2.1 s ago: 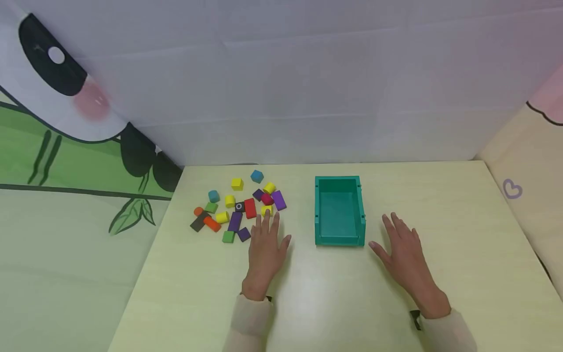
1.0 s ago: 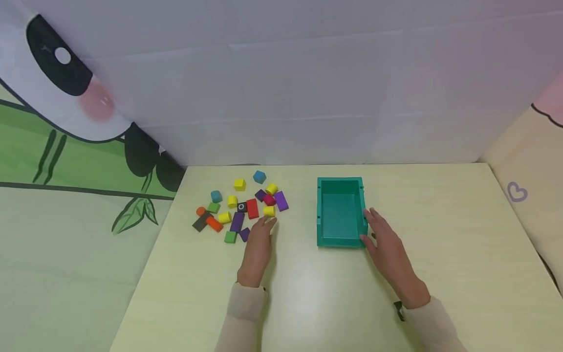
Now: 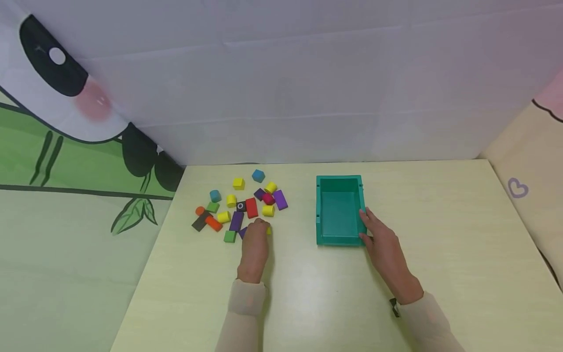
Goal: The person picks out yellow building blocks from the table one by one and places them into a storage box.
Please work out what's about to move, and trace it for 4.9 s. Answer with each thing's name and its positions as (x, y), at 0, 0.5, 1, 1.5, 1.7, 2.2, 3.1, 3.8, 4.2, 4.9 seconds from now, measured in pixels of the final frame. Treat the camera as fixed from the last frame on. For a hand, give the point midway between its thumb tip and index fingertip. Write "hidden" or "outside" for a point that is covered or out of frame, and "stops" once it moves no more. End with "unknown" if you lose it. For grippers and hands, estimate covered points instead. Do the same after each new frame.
yellow cylinder block: (268, 231) (268, 231) (273, 229) (286, 223) (290, 222) (308, 220) (330, 222) (339, 224) (339, 225) hidden
left hand: (259, 229) (259, 229) (262, 226) (277, 222) (283, 221) (300, 220) (320, 224) (329, 225) (330, 227) (330, 229)

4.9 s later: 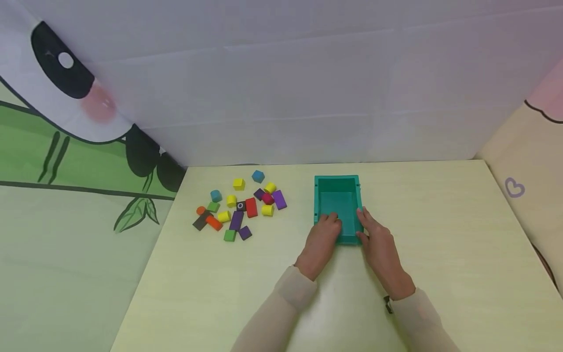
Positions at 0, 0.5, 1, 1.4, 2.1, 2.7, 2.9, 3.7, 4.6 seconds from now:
left hand: (328, 228) (329, 228) (330, 226) (330, 223) (331, 221) (335, 224) (328, 217) (267, 205) (266, 207)

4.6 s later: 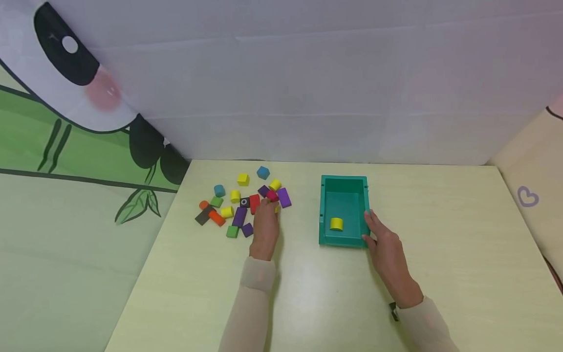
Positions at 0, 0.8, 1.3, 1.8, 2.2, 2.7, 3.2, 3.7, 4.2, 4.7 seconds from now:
yellow cylinder block: (274, 208) (276, 208) (279, 210) (287, 206) (301, 203) (320, 202) (332, 204) (344, 208) (349, 213) (352, 215)
left hand: (270, 206) (269, 207) (271, 208) (280, 206) (296, 205) (315, 205) (327, 209) (340, 214) (345, 219) (348, 221)

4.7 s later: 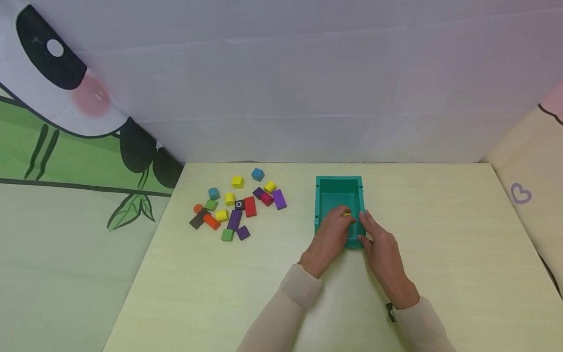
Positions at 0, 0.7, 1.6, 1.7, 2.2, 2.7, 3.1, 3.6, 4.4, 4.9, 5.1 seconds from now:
left hand: (344, 222) (344, 226) (345, 228) (345, 228) (345, 229) (345, 226) (343, 219) (325, 206) (278, 190) (268, 187) (267, 186)

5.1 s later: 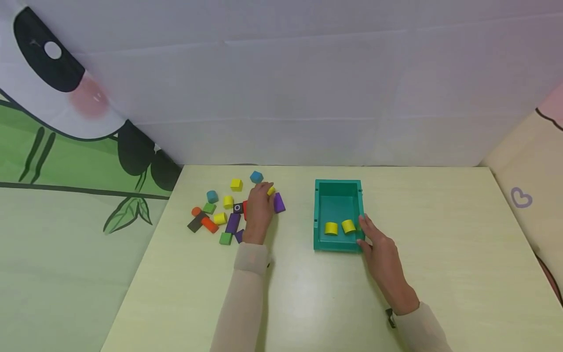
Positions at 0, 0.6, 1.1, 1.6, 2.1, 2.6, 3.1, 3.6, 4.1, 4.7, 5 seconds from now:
yellow cylinder block: (271, 191) (272, 190) (272, 191) (273, 192) (273, 193) (273, 194) (275, 192) (278, 190) (284, 189) (294, 189) (301, 189)
left hand: (266, 189) (267, 187) (266, 189) (265, 190) (265, 194) (266, 194) (266, 191) (271, 189) (277, 188) (289, 189) (295, 190)

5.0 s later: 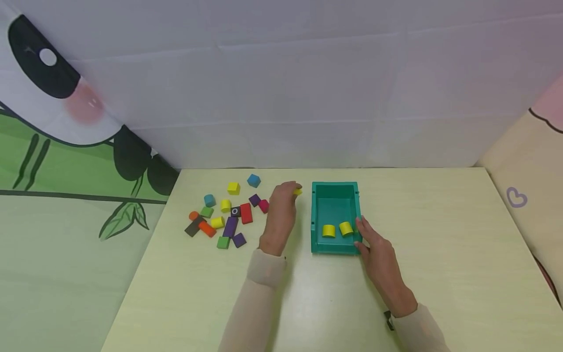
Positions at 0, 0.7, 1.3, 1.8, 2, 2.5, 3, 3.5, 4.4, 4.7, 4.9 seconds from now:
yellow cylinder block: (297, 192) (314, 195) (326, 200) (331, 206) (333, 209) hidden hidden hidden hidden hidden hidden
left hand: (291, 193) (307, 195) (315, 201) (322, 206) (324, 208) (327, 210) (329, 214) (330, 216) (329, 219) stops

